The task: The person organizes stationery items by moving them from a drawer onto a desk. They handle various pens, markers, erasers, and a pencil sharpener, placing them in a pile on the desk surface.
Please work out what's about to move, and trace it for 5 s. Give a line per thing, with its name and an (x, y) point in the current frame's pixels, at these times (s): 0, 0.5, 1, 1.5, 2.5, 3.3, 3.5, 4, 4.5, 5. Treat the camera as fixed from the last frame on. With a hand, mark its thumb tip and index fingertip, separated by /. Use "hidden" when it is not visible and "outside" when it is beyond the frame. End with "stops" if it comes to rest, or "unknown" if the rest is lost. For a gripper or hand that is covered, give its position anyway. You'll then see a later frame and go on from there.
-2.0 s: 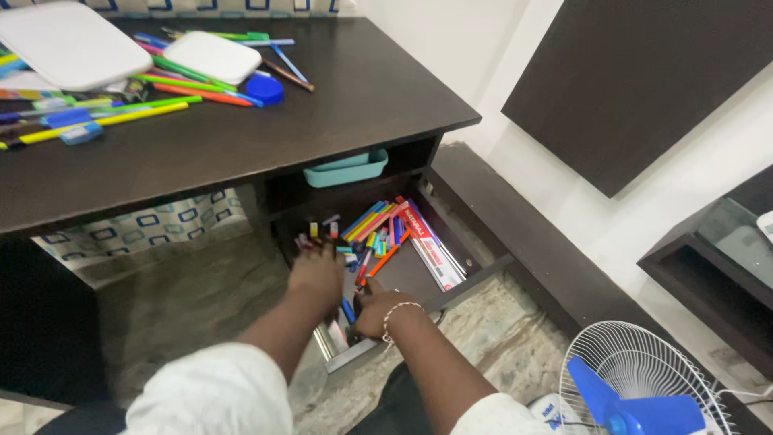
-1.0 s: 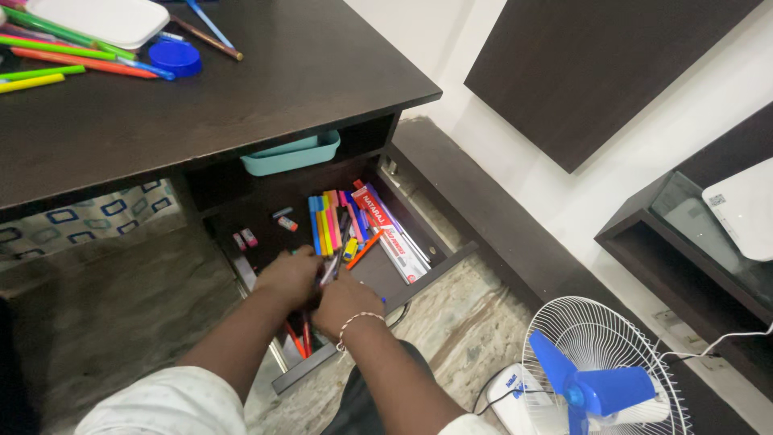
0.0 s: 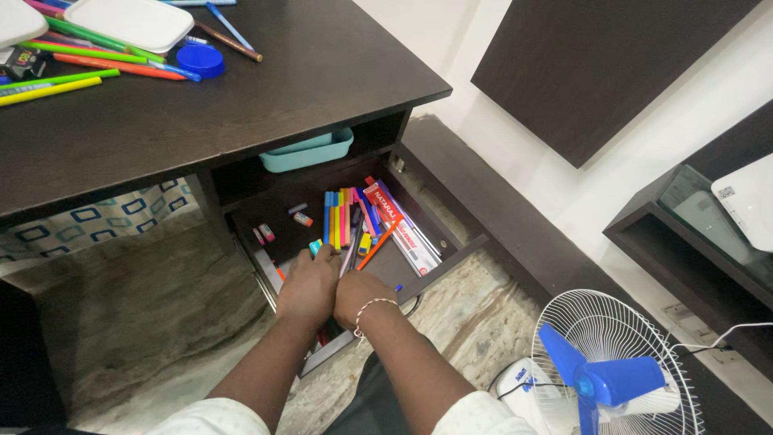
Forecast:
yellow eraser: hidden (342, 275) (346, 277) (341, 272) (221, 149) (148, 111) (142, 117) (150, 118) (121, 101) (119, 103)
eraser in green, yellow and blue sleeve: (316, 247) (311, 251) (330, 275) (325, 275) (56, 114) (31, 106) (25, 103) (37, 107) (25, 82) (33, 89)
left hand: (329, 278)/(334, 263) (333, 283)/(331, 263) (328, 289)/(321, 266) (317, 288)/(319, 272) (115, 179)/(89, 151) (121, 190)/(79, 102) (119, 194)/(80, 97) (129, 191)/(32, 58) (126, 196)/(36, 113) (127, 200)/(39, 111)
right hand: (345, 300)/(347, 296) (344, 284)/(335, 261) (340, 284)/(340, 267) (339, 284)/(334, 263) (207, 197)/(177, 152) (134, 204)/(94, 105) (139, 202)/(59, 83) (160, 187)/(128, 120) (150, 187)/(103, 115) (151, 193)/(104, 116)

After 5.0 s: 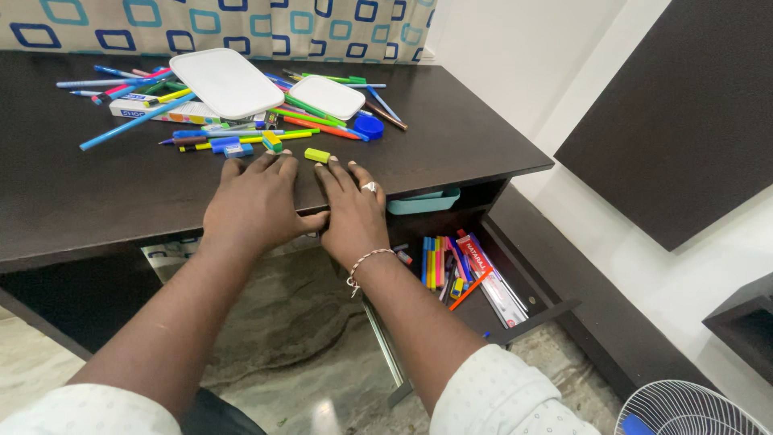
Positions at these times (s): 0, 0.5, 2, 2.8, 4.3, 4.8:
red pen: hidden hidden (423, 309) (434, 308) (434, 310) (444, 309)
left hand: (325, 224)/(288, 161) (325, 222)/(290, 172) (413, 312)/(411, 287) (411, 326)/(410, 317) (421, 322)/(410, 309) (415, 318)/(412, 314)
right hand: (332, 221)/(322, 167) (332, 223)/(322, 168) (418, 337)/(416, 311) (427, 331)/(421, 324) (426, 319)/(427, 293) (432, 307)/(437, 278)

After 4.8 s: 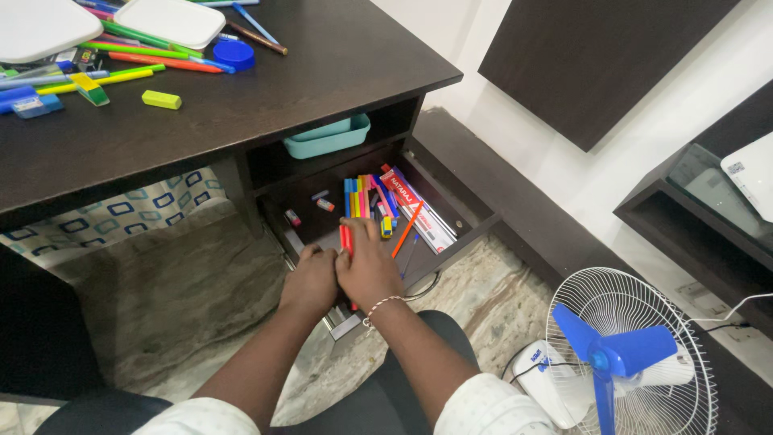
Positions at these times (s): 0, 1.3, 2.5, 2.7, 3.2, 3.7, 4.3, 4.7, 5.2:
blue pen: hidden (169, 155) (40, 118) (34, 112) (27, 99) (19, 98) stops
red pen: (347, 251) (271, 190) (104, 110) (96, 107) (81, 105) (61, 101) (53, 108) stops
left hand: (335, 266)/(334, 262) (138, 173)/(138, 145) (17, 133)/outside (6, 130)/outside outside outside outside outside outside
right hand: (343, 252)/(345, 219) (285, 179)/(317, 152) (119, 98)/(172, 83) (117, 97)/(171, 86) (108, 104)/(160, 87) (127, 106)/(136, 95) (127, 119)/(123, 99) (126, 122)/(119, 91) (133, 123)/(127, 97)

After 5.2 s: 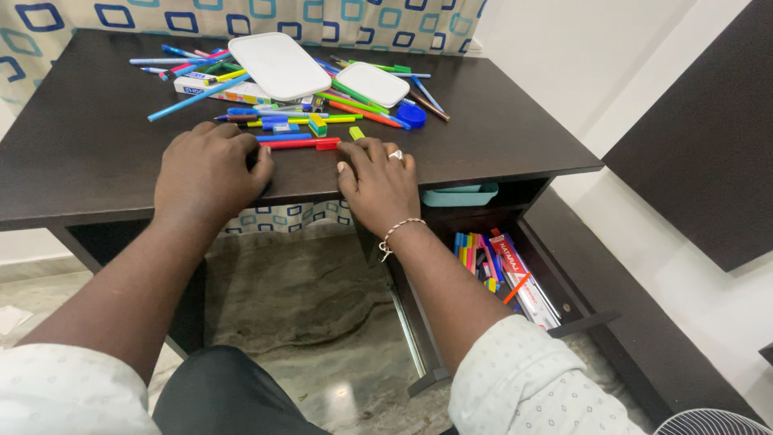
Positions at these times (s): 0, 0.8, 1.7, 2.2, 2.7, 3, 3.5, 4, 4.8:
red and white Nataraj pencil box: (522, 280) (522, 280) (511, 269) (487, 287) (497, 284) (502, 263) (488, 279) (471, 294) (478, 302)
left hand: (265, 150)/(247, 158) (253, 146)/(238, 158) (408, 278)/(421, 247) (445, 318)/(437, 289) (456, 327)/(438, 295) (451, 321)/(438, 295) (442, 311)/(436, 295) (438, 302)/(438, 295) (437, 297)/(438, 261)
right hand: (343, 168)/(343, 148) (398, 265)/(395, 225) (497, 301)/(517, 282) (482, 318)/(484, 280) (489, 312)/(499, 270) (500, 294)/(514, 264) (491, 302)/(499, 271) (492, 308)/(482, 299) (494, 314)/(488, 307)

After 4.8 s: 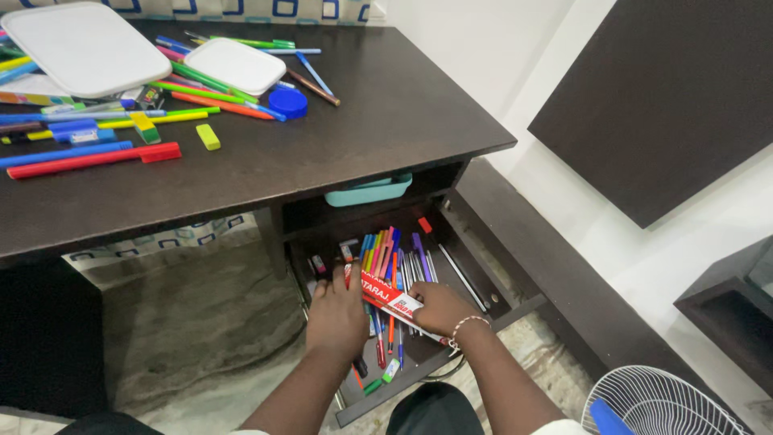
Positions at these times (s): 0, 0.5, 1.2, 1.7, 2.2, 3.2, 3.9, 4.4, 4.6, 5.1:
red and white Nataraj pencil box: (396, 303) (400, 301) (408, 300) (409, 299) (400, 289) (396, 271) (389, 143) (366, 122) (365, 129) (369, 120)
left hand: (353, 303)/(351, 262) (384, 320)/(371, 293) (370, 323)/(367, 318) (371, 319)/(370, 315) (360, 300)/(366, 288) (390, 285)/(386, 260) (354, 144)/(350, 112) (331, 163)/(346, 124) (350, 175)/(344, 130) (337, 155)/(331, 119)
right hand: (418, 311)/(414, 303) (434, 296)/(434, 290) (443, 296)/(441, 286) (449, 291)/(442, 285) (439, 289)/(431, 279) (427, 282)/(432, 264) (438, 278)/(440, 270) (435, 277)/(436, 270) (430, 284)/(430, 277) (405, 320)/(410, 300)

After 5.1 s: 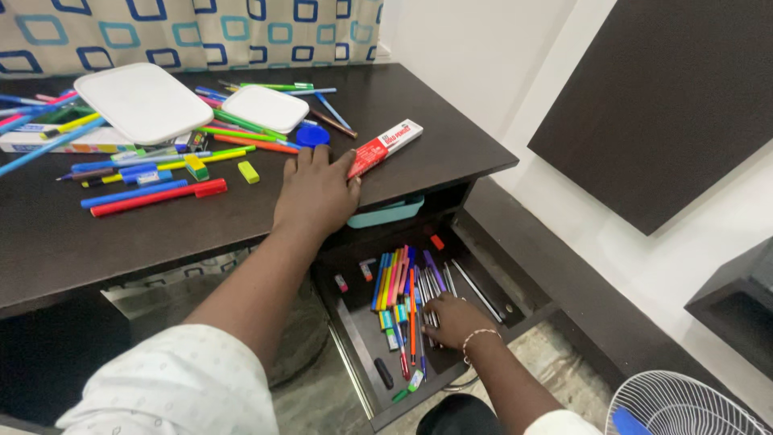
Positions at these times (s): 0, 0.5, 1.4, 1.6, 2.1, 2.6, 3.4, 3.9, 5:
bunch of black and silver striped pencils: (430, 294) (434, 296) (436, 292) (438, 281) (429, 242) (285, 198) (184, 181) (178, 174) (203, 171)
left hand: (356, 183)/(350, 151) (354, 181)/(348, 157) (353, 181)/(345, 158) (353, 182)/(346, 157) (354, 175)/(333, 145) (217, 189)/(201, 154) (152, 178)/(134, 144) (164, 176)/(129, 140) (198, 193)/(145, 133)
right hand: (424, 332)/(427, 313) (432, 330)/(444, 311) (437, 313)/(449, 309) (442, 296)/(453, 300) (445, 264)/(445, 254) (338, 206)/(328, 190) (233, 176)/(220, 161) (227, 171)/(215, 140) (254, 161)/(267, 146)

